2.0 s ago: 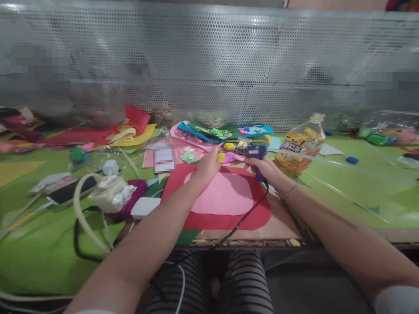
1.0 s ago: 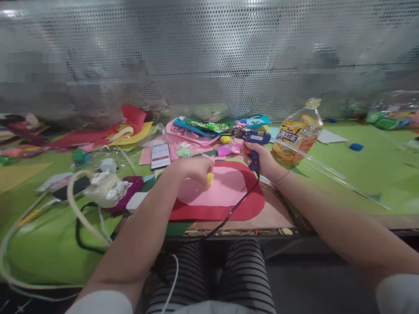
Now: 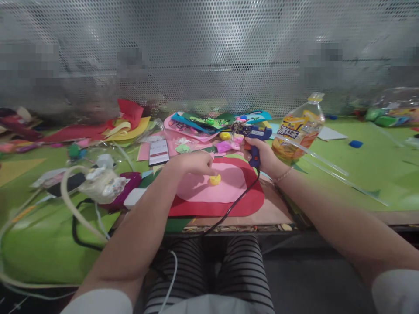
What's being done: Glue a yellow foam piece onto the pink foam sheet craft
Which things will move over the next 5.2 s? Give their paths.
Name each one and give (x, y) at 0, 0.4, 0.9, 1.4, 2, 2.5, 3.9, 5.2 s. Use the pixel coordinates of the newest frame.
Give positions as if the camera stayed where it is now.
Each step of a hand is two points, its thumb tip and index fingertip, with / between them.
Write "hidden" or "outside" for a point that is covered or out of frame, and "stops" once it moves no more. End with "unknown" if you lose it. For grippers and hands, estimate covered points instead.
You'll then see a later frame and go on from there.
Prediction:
blue hot glue gun: (255, 133) (255, 134) (254, 134) (256, 132) (242, 157) (240, 161) stops
left hand: (217, 175)/(206, 176) (221, 179)/(203, 178) (221, 180)/(205, 177) (216, 179)/(202, 178) (207, 189)/(197, 184) (209, 189)/(199, 184) (213, 180)/(201, 184) (210, 181)/(201, 183)
right hand: (247, 140)/(245, 144) (247, 140)/(245, 144) (246, 141)/(245, 144) (247, 141)/(247, 147) (241, 172)/(247, 177) (238, 175)/(239, 178) (237, 176)/(239, 174) (236, 176)/(250, 179)

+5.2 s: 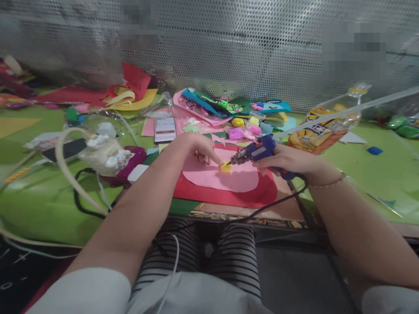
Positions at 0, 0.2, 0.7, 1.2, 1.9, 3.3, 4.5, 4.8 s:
right hand: (253, 166)/(266, 171) (253, 167)/(260, 169) (253, 168)/(258, 169) (256, 164)/(267, 170) (252, 167)/(250, 164) (251, 168)/(246, 164) (251, 166)/(259, 170) (249, 167)/(249, 165)

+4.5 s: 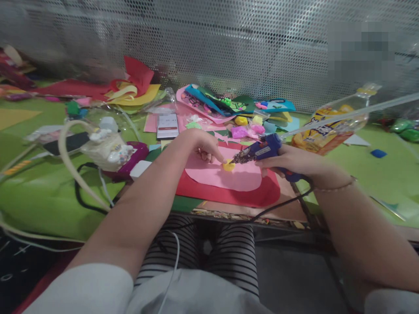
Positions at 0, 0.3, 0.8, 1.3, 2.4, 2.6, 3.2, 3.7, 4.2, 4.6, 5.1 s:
blue hot glue gun: (266, 149) (265, 150) (252, 143) (257, 145) stops
left hand: (224, 165)/(212, 167) (223, 165)/(212, 166) (226, 165)/(212, 166) (226, 165)/(211, 165) (208, 124)/(196, 114) (207, 122)/(192, 115) (202, 119)/(188, 116) (203, 116)/(189, 112) (220, 118)/(221, 118) (217, 130)/(224, 130) (228, 151)/(224, 152)
right hand: (256, 165)/(263, 169) (254, 166)/(253, 164) (249, 160)/(254, 160) (251, 161)/(269, 162) (253, 162)/(245, 160) (253, 161)/(248, 162) (252, 160)/(245, 159) (251, 161)/(245, 159) (255, 162)/(242, 160) (254, 162)/(245, 161) (253, 162)/(253, 163)

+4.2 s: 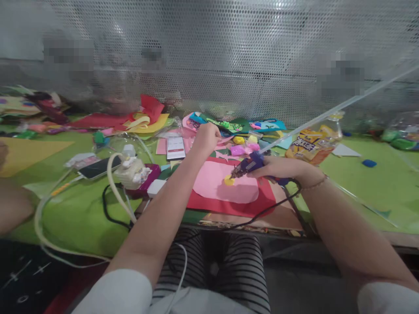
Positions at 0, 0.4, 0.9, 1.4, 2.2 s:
left hand: (220, 141)/(221, 141) (218, 150)/(224, 150) (228, 168)/(225, 169) (226, 177)/(224, 179) (224, 178)/(222, 178)
right hand: (249, 177)/(240, 176) (248, 177)/(243, 177) (248, 177)/(249, 177) (249, 178)/(249, 177) (250, 174)/(262, 176)

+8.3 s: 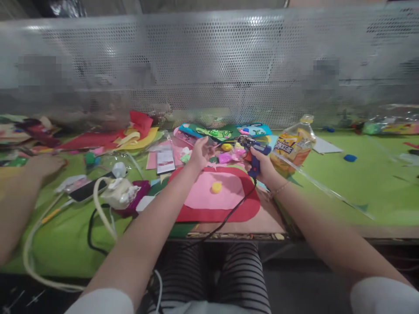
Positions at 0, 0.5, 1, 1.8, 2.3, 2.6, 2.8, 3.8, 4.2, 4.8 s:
blue hot glue gun: (257, 148) (246, 156) (243, 160) stops
small dark lighter-like tool: (209, 150) (209, 155) (214, 157) stops
left hand: (206, 136)/(208, 138) (208, 147)/(211, 155) (214, 151)/(214, 156) stops
right hand: (251, 148)/(247, 156) (235, 162)/(236, 169) (232, 167)/(236, 173) (232, 167)/(239, 175) (232, 166)/(240, 176) (232, 167)/(239, 175) (232, 167)/(237, 174) (233, 167)/(241, 175) (233, 167)/(240, 176) (233, 167)/(236, 172)

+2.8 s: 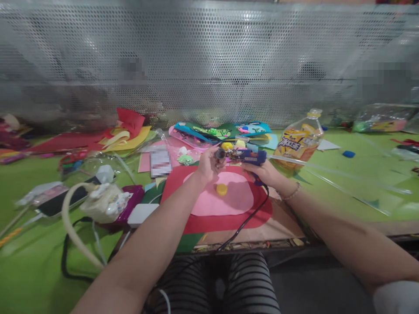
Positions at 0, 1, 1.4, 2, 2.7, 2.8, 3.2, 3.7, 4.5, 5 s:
blue hot glue gun: (253, 157) (254, 156) (253, 157) (253, 157) (250, 159) (253, 157) (253, 156) (260, 149) (254, 154) (255, 154)
small dark lighter-like tool: (219, 155) (219, 154) (219, 155) (220, 155) (218, 155) (219, 155) (220, 155) (213, 149) (219, 153) (220, 154)
left hand: (219, 149)/(219, 156) (219, 147)/(219, 155) (219, 149)/(219, 156) (220, 150)/(219, 157) (219, 150)/(220, 155) (219, 150)/(219, 156) (219, 150)/(218, 156) (221, 149)/(215, 151) (223, 159)/(220, 155) (224, 158)/(219, 153)
right hand: (240, 165)/(245, 173) (241, 165)/(249, 174) (241, 165)/(248, 175) (241, 165)/(244, 171) (239, 168)/(243, 176) (241, 166)/(244, 173) (240, 166)/(244, 173) (248, 156)/(250, 165) (241, 163)/(247, 171) (241, 163)/(250, 171)

